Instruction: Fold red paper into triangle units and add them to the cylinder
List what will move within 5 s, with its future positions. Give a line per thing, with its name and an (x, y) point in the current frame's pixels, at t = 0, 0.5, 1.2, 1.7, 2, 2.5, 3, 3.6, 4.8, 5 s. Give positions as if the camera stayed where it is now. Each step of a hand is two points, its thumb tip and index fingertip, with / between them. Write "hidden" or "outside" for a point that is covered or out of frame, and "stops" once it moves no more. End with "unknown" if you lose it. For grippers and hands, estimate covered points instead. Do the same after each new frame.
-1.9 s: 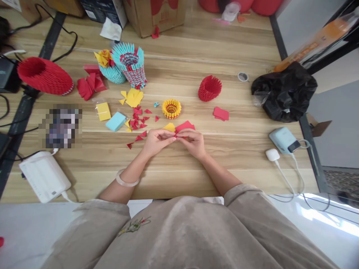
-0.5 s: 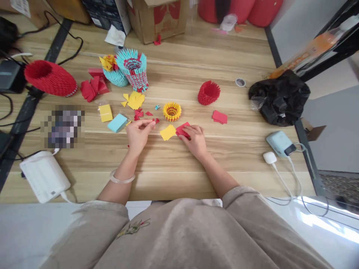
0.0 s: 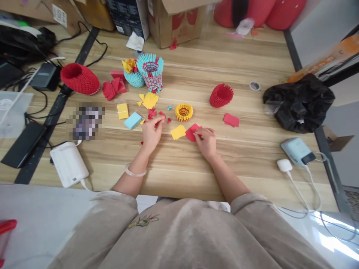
small red folded paper triangle: (163, 118) (160, 122) (157, 126) stops
red paper piece: (191, 134) (186, 139) (184, 137) (187, 139) (187, 138) (188, 137) (189, 137) (189, 137) (182, 136) (182, 137)
left hand: (163, 122)/(166, 119) (169, 123)/(167, 115) (184, 135)/(186, 134) (187, 138)/(187, 135) (188, 139)/(188, 134) (189, 139)/(190, 134) (188, 139)/(191, 135) (188, 140)/(190, 138) (186, 138)/(183, 126) (184, 137)/(183, 130)
right hand: (195, 133)/(194, 135) (193, 138)/(193, 137) (189, 139)/(189, 135) (189, 136)/(192, 136) (190, 136)/(192, 136) (191, 135)/(192, 136) (191, 136)/(192, 137) (193, 134)/(193, 136) (187, 139)/(188, 141) (189, 138)/(190, 139)

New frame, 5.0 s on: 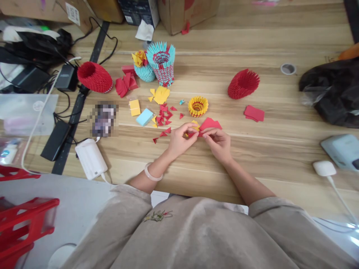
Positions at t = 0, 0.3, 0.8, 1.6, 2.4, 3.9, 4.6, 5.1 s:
left hand: (198, 134)/(197, 127) (198, 134)/(198, 129) (197, 134)/(197, 129) (201, 136)/(197, 134) (201, 136)/(201, 134) (202, 135)/(199, 130) (197, 135)/(197, 136) (200, 135)/(197, 137)
right hand: (204, 136)/(205, 136) (204, 137)/(203, 137) (204, 138)/(203, 138) (203, 140)/(202, 135) (207, 135)/(208, 133) (204, 138)/(201, 132) (203, 140)/(197, 139) (201, 143)/(195, 142)

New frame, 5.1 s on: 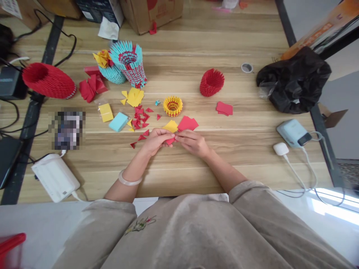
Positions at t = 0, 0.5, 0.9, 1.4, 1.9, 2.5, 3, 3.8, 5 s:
red paper piece: (171, 140) (176, 139) (182, 144) (177, 133) (176, 134) (179, 133) (179, 133) (178, 132) (179, 136)
left hand: (176, 135)/(175, 138) (179, 135)/(177, 138) (180, 144)/(176, 148) (177, 134)/(174, 136) (176, 133)/(175, 131) (178, 135)/(180, 131) (179, 136)/(180, 131) (179, 136)/(175, 134) (177, 137)/(180, 134)
right hand: (179, 143)/(173, 142) (179, 135)/(178, 137) (178, 138)/(179, 139) (182, 137)/(176, 138) (179, 140)/(175, 139) (180, 134)/(183, 135) (181, 133)/(183, 135) (181, 135)/(184, 133) (181, 133)/(181, 136)

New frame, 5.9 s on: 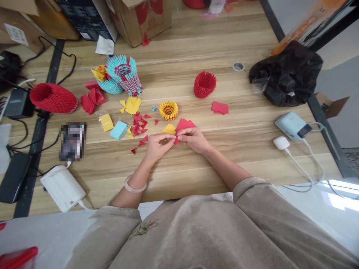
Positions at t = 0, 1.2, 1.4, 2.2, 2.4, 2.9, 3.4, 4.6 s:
left hand: (175, 140)/(177, 138) (176, 140)/(177, 138) (174, 137)/(176, 136) (176, 138)/(175, 134) (176, 138)/(176, 134) (174, 137)/(174, 133) (173, 135)/(171, 131) (176, 139)/(174, 136)

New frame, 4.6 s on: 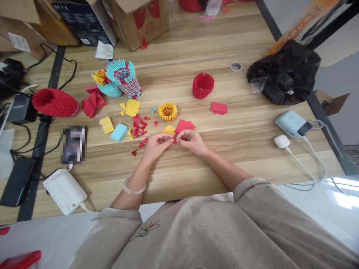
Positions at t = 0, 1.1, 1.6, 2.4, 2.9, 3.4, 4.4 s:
red paper piece: (175, 140) (178, 144) (176, 143) (173, 141) (175, 141) (175, 139) (150, 126)
left hand: (176, 140)/(174, 137) (175, 147)/(178, 148) (176, 149)/(174, 144) (172, 144)/(171, 144) (176, 147)/(176, 142) (174, 141)/(174, 139) (151, 128)/(151, 127)
right hand: (175, 141)/(178, 140) (177, 142)/(178, 141) (177, 145)/(179, 141) (175, 144)/(174, 141) (176, 145)/(177, 141) (176, 140)/(176, 140) (178, 136)/(178, 132)

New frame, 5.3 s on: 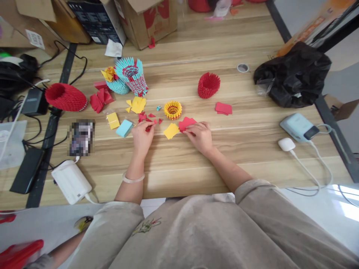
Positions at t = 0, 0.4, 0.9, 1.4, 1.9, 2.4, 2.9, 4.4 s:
red paper piece: (185, 126) (177, 134) (176, 133) (177, 137) (180, 135) stops
left hand: (155, 125)/(156, 124) (154, 126)/(156, 123) (175, 133)/(172, 130) (176, 136)/(179, 137) (178, 136)/(179, 136) (177, 135)/(176, 131) (178, 136)/(179, 132) (178, 136)/(179, 134)
right hand: (185, 130)/(185, 133) (185, 134)/(185, 134) (181, 134)/(181, 129) (179, 137)/(180, 134) (180, 134)/(179, 136) (181, 134)/(179, 136) stops

